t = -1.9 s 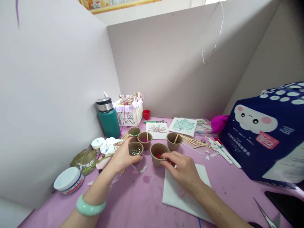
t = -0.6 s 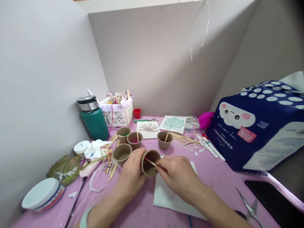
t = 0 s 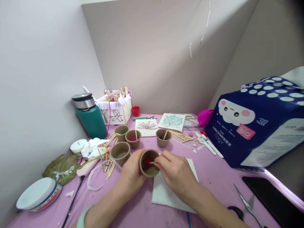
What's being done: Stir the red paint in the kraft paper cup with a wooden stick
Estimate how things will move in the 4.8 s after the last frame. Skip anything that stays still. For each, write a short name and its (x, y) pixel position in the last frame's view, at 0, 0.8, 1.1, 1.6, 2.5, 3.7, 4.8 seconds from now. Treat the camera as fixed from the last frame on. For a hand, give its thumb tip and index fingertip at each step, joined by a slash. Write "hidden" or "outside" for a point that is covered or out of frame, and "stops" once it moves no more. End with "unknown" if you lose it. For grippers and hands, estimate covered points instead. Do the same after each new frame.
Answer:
wooden stirring stick: (153, 163) (152, 158) (146, 168) (151, 161) (147, 167) (150, 161) (147, 166)
right hand: (158, 161)/(157, 166) (159, 160)/(154, 164) (156, 168)/(151, 177) (158, 162)/(156, 170) (152, 163)/(155, 171) (157, 162)/(155, 169) (150, 161)/(156, 169)

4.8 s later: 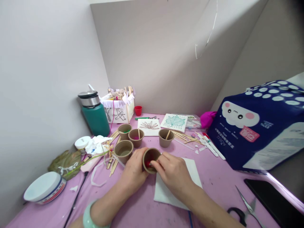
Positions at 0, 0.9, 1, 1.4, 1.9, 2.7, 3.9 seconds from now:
wooden stirring stick: (151, 164) (153, 161) (151, 165) (152, 163) (152, 159) (152, 161) (155, 159)
right hand: (154, 160)/(159, 168) (160, 160)/(157, 168) (158, 162)/(156, 170) (160, 161)/(158, 168) (158, 156)/(158, 162) stops

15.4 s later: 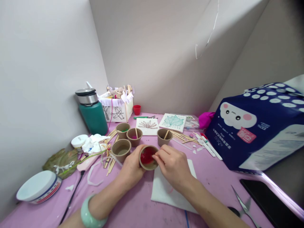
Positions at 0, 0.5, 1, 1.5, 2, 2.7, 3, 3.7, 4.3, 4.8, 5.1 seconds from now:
right hand: (156, 154)/(157, 160) (156, 154)/(157, 160) (155, 156)/(157, 161) (154, 156)/(156, 163) (154, 154)/(156, 160) (155, 155)/(156, 160) (150, 158)/(152, 164) (154, 157)/(155, 162) (157, 153)/(158, 158) (156, 155)/(158, 161) (153, 157)/(153, 162)

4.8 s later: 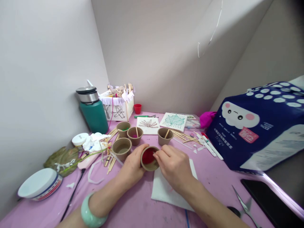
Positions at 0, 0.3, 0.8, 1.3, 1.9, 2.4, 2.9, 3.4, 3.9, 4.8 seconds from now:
wooden stirring stick: (154, 155) (149, 158) (152, 157) (149, 157) (152, 157) (153, 161) stops

